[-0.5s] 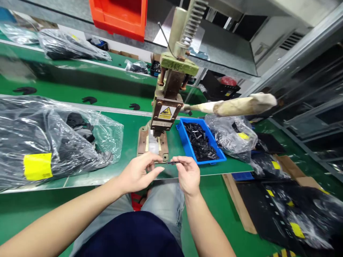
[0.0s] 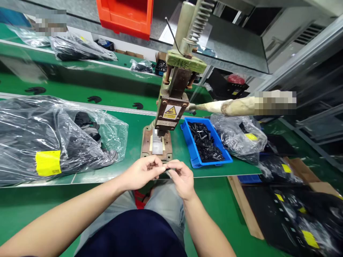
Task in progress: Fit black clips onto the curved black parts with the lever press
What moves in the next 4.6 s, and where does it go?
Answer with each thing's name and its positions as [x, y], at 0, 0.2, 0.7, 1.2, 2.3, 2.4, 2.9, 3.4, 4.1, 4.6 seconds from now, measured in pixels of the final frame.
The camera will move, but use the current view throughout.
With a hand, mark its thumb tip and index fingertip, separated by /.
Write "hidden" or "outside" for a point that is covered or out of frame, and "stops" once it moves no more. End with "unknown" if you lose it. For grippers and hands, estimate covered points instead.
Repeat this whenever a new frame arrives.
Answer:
tape-wrapped press lever: [241, 106] [241, 106] [244, 105] [196, 143] stops
small black clip: [167, 168] [161, 166] [159, 139] [158, 138] hidden hidden hidden hidden hidden hidden
curved black part: hidden hidden hidden hidden [119, 124] [117, 128] [109, 130] [114, 129] [137, 135] [154, 134]
left hand: [165, 171]/[162, 170] [163, 169]/[160, 163] [155, 140]/[157, 141] [155, 140]/[157, 141] [122, 127]/[120, 126] [119, 132]/[118, 130] [109, 133]/[113, 125] [115, 132]/[115, 128] [142, 133]/[135, 136] [160, 137]/[156, 137]
right hand: [169, 171]/[167, 166] [171, 169]/[169, 160] [251, 108]/[244, 99] [191, 164]/[195, 171] stops

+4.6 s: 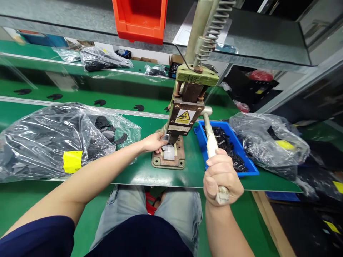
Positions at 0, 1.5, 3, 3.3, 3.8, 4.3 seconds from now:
curved black part: hidden [153, 138] [161, 139] stops
left hand: [172, 143]/[168, 142] [160, 140]/[157, 142] [164, 140]/[157, 143] [167, 142]/[162, 142] stops

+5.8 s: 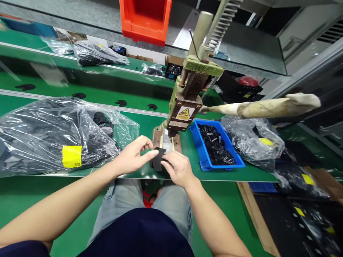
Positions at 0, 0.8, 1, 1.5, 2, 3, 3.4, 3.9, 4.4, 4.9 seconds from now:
small black clip: [162, 158] [170, 167] [173, 167] hidden hidden hidden hidden hidden hidden hidden
curved black part: [157, 160] [164, 167] [165, 167] [207, 112] hidden hidden hidden hidden hidden hidden
curved black part: [157, 161] [166, 169] [166, 169] [207, 112] hidden hidden hidden hidden hidden hidden
small black clip: hidden hidden hidden hidden [213, 136] [202, 157] [177, 168] [174, 169] [174, 169] [172, 171]
left hand: [157, 152]/[152, 152] [169, 161]/[163, 160] [168, 164]/[166, 167] [159, 176]/[155, 179] [159, 175]/[155, 178] [173, 170]/[171, 166] [173, 170]/[174, 168] [171, 173]/[173, 168] [169, 174]/[172, 170] [172, 171]/[167, 173]
right hand: [162, 163]/[161, 160] [171, 171]/[168, 167] [176, 166]/[173, 166] [207, 109]/[209, 107] [212, 139]/[215, 136] [211, 155]/[206, 153] [185, 171]/[185, 170] [181, 171]/[180, 170] [178, 172]/[177, 168] [174, 174]/[172, 169]

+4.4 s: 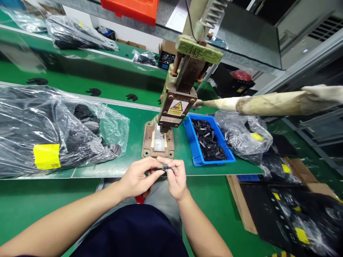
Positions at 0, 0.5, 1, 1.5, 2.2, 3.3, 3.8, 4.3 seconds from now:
tape-wrapped press lever: [271, 104] [271, 104] [271, 104] [254, 119] [204, 141] stops
small black clip: [166, 168] [164, 170] [155, 150] [161, 136] hidden hidden hidden hidden
curved black part: hidden hidden hidden hidden [106, 118] [156, 132] [160, 131] [162, 131]
left hand: [160, 173]/[163, 169] [163, 170]/[158, 171] [156, 148]/[153, 147] [159, 136]/[159, 138] [110, 124]/[112, 120] [158, 133]/[151, 133] [160, 134]/[154, 134] [162, 135]/[157, 136]
right hand: [169, 170]/[169, 166] [166, 172]/[164, 167] [202, 148]/[203, 143] [248, 114]/[240, 125] [196, 162]/[195, 165] [199, 164]/[198, 167] stops

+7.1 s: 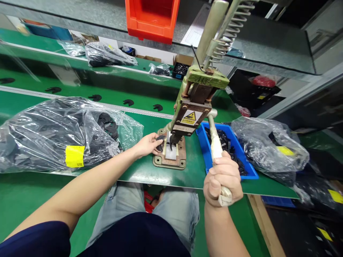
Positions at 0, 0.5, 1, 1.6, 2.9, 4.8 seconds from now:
tape-wrapped press lever: [217, 153] [217, 153] [217, 153] [288, 111] [299, 121] [299, 121]
small black clip: hidden hidden hidden [167, 146] [172, 170] hidden
curved black part: [171, 143] [171, 143] [171, 143] [167, 145] [171, 177] hidden
curved black part: [160, 141] [164, 139] [166, 140] [162, 145] [167, 171] hidden
left hand: [165, 141]/[160, 142] [168, 141]/[163, 141] [169, 142]/[163, 141] [167, 142]/[159, 143] [173, 167]/[159, 170] [159, 178]/[158, 180]
right hand: [214, 178]/[213, 181] [214, 178]/[212, 181] [215, 179]/[213, 181] [269, 131]/[318, 99] [171, 176]/[168, 173] unknown

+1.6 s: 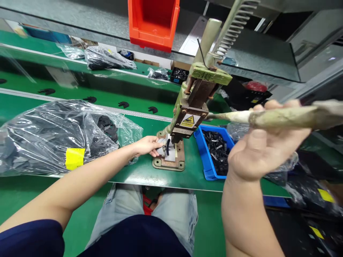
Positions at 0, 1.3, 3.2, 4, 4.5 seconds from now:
tape-wrapped press lever: [273, 118] [282, 126] stops
small black clip: [166, 148] [172, 172] hidden hidden hidden
curved black part: [168, 147] [173, 177] hidden hidden hidden
curved black part: [161, 147] [167, 172] hidden hidden hidden
small black clip: hidden hidden hidden [228, 156] [173, 181]
left hand: [167, 144]/[159, 146] [173, 168]/[159, 172] [158, 180]/[158, 182] [160, 177]/[158, 179] [171, 187]/[173, 180]
right hand: [259, 135]/[296, 108] [171, 177]/[168, 175] unknown

